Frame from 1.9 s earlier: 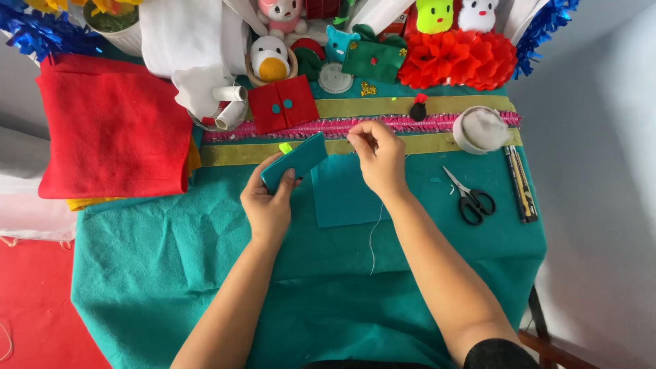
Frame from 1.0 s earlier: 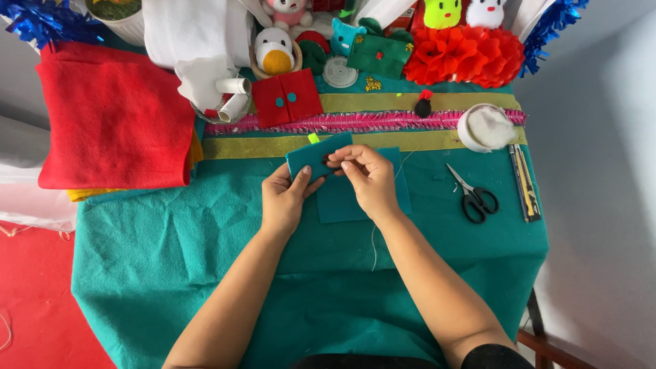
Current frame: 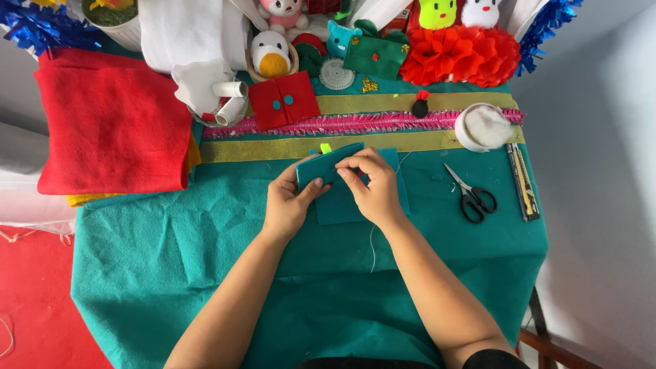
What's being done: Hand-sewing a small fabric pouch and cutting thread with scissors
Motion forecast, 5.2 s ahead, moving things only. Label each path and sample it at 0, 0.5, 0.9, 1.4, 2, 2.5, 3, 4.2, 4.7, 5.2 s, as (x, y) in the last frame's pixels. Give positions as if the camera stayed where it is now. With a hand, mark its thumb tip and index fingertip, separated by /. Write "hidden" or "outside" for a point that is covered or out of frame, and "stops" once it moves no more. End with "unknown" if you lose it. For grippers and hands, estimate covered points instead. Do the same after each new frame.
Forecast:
teal felt pouch with neon tab: (327, 167) (343, 178) (346, 181) (347, 178) (343, 179) (340, 186) (347, 184) (360, 190) stops
left hand: (321, 178)/(317, 156) (326, 179)/(335, 164) (324, 185)/(334, 166) (322, 185)/(336, 165) (318, 184)/(330, 163) (302, 174)/(317, 168) (319, 177)/(328, 170) (338, 193)/(348, 186) stops
right hand: (338, 166)/(337, 168) (324, 172)/(322, 172) (322, 171)/(319, 169) (327, 174)/(319, 178) (327, 175)/(317, 176) (445, 166)/(430, 163) (494, 172)/(488, 167) (364, 189)/(363, 174) (367, 184)/(360, 180) (372, 184)/(365, 181)

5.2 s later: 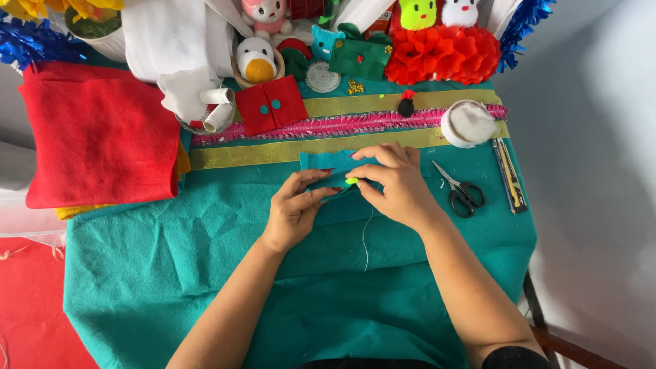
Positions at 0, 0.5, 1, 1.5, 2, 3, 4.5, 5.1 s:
teal felt pouch with neon tab: (346, 192) (345, 191) (346, 191) (344, 190) (339, 177) (334, 174) stops
left hand: (323, 193)/(335, 188) (321, 191)/(333, 187) (323, 190)/(334, 185) (322, 187)/(329, 178) (311, 177)/(315, 170) (304, 175)/(307, 171) (305, 174)/(303, 172) (307, 180)/(299, 160)
right hand: (361, 182)/(353, 179) (353, 184)/(351, 179) (351, 180)/(351, 183) (347, 187)/(344, 175) (403, 165)/(400, 157) (318, 198)/(306, 179) (333, 201)/(326, 201) (335, 199)/(329, 200)

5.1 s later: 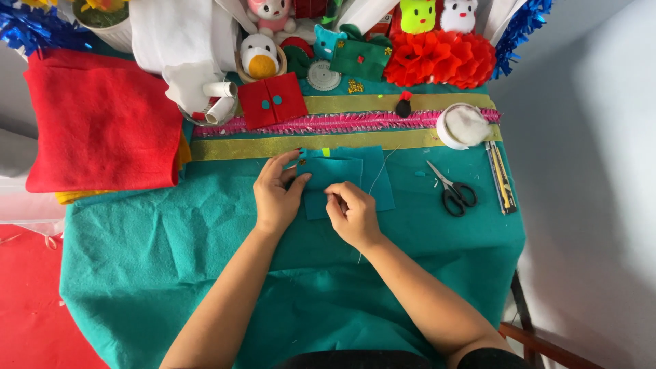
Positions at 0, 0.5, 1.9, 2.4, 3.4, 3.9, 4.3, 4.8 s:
gold flower sequin: hidden hidden (359, 89) (308, 176) hidden hidden hidden hidden
left hand: (305, 173)/(298, 154) (306, 173)/(296, 156) (301, 170)/(298, 171) (297, 168)/(302, 169) (292, 167)/(299, 166) (290, 165)/(298, 166) (287, 163)/(296, 167) (292, 168)/(297, 164)
right hand: (332, 193)/(325, 193) (329, 194)/(321, 194) (362, 81)/(365, 80) (319, 175)/(316, 171) (309, 172)/(304, 171) (301, 174)/(302, 173) (299, 186)/(304, 195) (308, 184)/(311, 189)

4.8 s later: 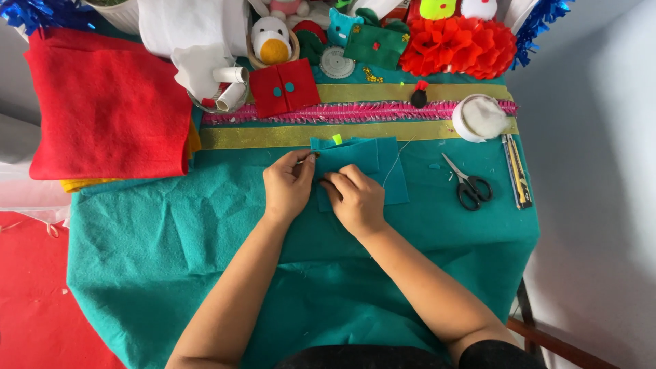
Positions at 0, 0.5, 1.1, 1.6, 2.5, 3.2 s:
teal felt pouch with neon tab: (345, 158) (345, 157) (343, 156) (344, 157) (350, 161) (367, 172)
gold flower sequin: (316, 155) (316, 156) (315, 155) (314, 155) (323, 158) (340, 161)
gold flower sequin: hidden hidden (317, 178) (317, 178) hidden (342, 186)
left hand: (306, 158)/(311, 155) (307, 177)/(307, 155) (310, 183)/(308, 156) (311, 183)/(309, 156) (318, 181)/(313, 149) (67, 231)/(65, 163)
right hand: (323, 175)/(326, 181) (324, 177)/(326, 180) (320, 173)/(323, 178) (321, 175)/(322, 177) (376, 159)/(387, 161) outside

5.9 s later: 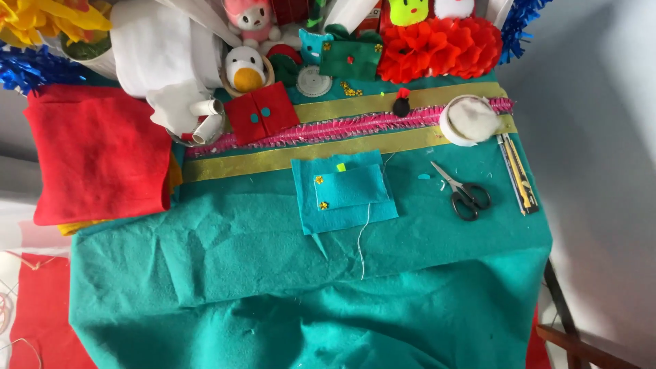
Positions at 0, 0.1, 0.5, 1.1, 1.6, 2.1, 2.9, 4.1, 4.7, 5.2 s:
black-handled scissors: (460, 191) (460, 191) (460, 191) (460, 191) (460, 191) (460, 191) (460, 191) (504, 188) (497, 167) (490, 162)
white cotton wad: (474, 119) (474, 119) (474, 119) (474, 119) (474, 119) (476, 111) hidden (483, 98) stops

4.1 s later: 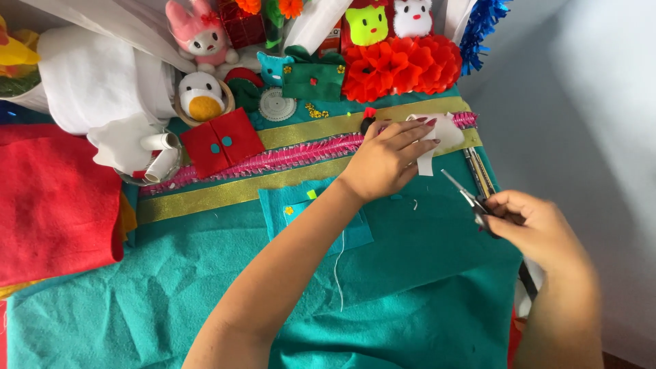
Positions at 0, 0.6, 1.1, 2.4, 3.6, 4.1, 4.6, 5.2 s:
black-handled scissors: (476, 205) (468, 183) (460, 178) (459, 176) (472, 205) (520, 228) (530, 228) (432, 250)
roll of white tape: (422, 138) (426, 139) (423, 137) (425, 136) (419, 143) (403, 139) (438, 128) (427, 139)
small white piece of tape: hidden hidden (416, 170) (419, 170) (435, 193) (483, 206) (501, 203) (413, 225)
left hand: (419, 161)/(436, 141) (413, 163)/(439, 151) (416, 156)/(435, 136) (415, 156)/(438, 137) (409, 170)/(432, 132) (396, 167)/(396, 136) (433, 158)/(427, 131) (336, 194)/(339, 192)
right hand: (484, 221)/(477, 211) (470, 194)/(459, 193) (465, 188)/(452, 188) (463, 184)/(453, 185) (479, 229)/(463, 199) (518, 255)/(498, 214) (529, 250)/(514, 217) (424, 275)/(422, 240)

